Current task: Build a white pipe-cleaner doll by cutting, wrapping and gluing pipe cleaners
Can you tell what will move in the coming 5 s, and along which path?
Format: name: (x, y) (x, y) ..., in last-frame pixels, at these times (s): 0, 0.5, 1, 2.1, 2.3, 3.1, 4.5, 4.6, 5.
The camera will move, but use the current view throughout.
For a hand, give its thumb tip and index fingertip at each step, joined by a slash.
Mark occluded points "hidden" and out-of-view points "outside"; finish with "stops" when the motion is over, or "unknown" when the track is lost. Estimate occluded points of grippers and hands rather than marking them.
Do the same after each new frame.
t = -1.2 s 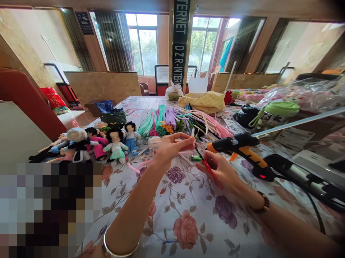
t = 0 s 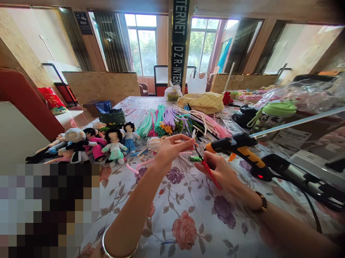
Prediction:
red-handled scissors: (204, 164) (205, 164) (202, 163) (214, 179) stops
short folded white pipe cleaner: (194, 135) (193, 134) (186, 133) (192, 145) (196, 151) hidden hidden hidden hidden
white pipe cleaner: (185, 161) (185, 161) (185, 161) (185, 161) (185, 161) (193, 165) (196, 149) stops
left hand: (198, 140)/(193, 143) (197, 138)/(192, 141) (191, 136)/(188, 140) (191, 149)/(190, 151) (193, 155)/(194, 157) (187, 147)/(187, 149) (189, 154)/(188, 154) (187, 156)/(188, 151) (197, 151)/(196, 153)
right hand: (193, 164)/(207, 168) (193, 164)/(209, 168) (195, 164)/(202, 165) (210, 164)/(206, 164) (205, 154)/(198, 150) (198, 163)/(199, 167) (205, 151)/(205, 156) stops

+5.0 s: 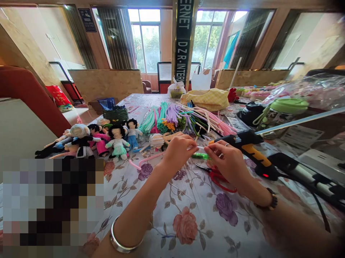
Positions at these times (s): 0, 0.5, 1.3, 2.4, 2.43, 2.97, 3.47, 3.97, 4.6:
white pipe cleaner: (201, 147) (197, 146) (200, 144) (200, 144) (200, 144) (199, 145) (200, 145) (203, 154) (211, 167)
right hand: (206, 148)/(206, 154) (208, 146)/(208, 152) (208, 146)/(208, 150) (208, 146)/(207, 149) (208, 146)/(207, 150) (208, 147)/(207, 151) (209, 146)/(208, 151) (212, 152)/(213, 156) (222, 169)/(223, 175)

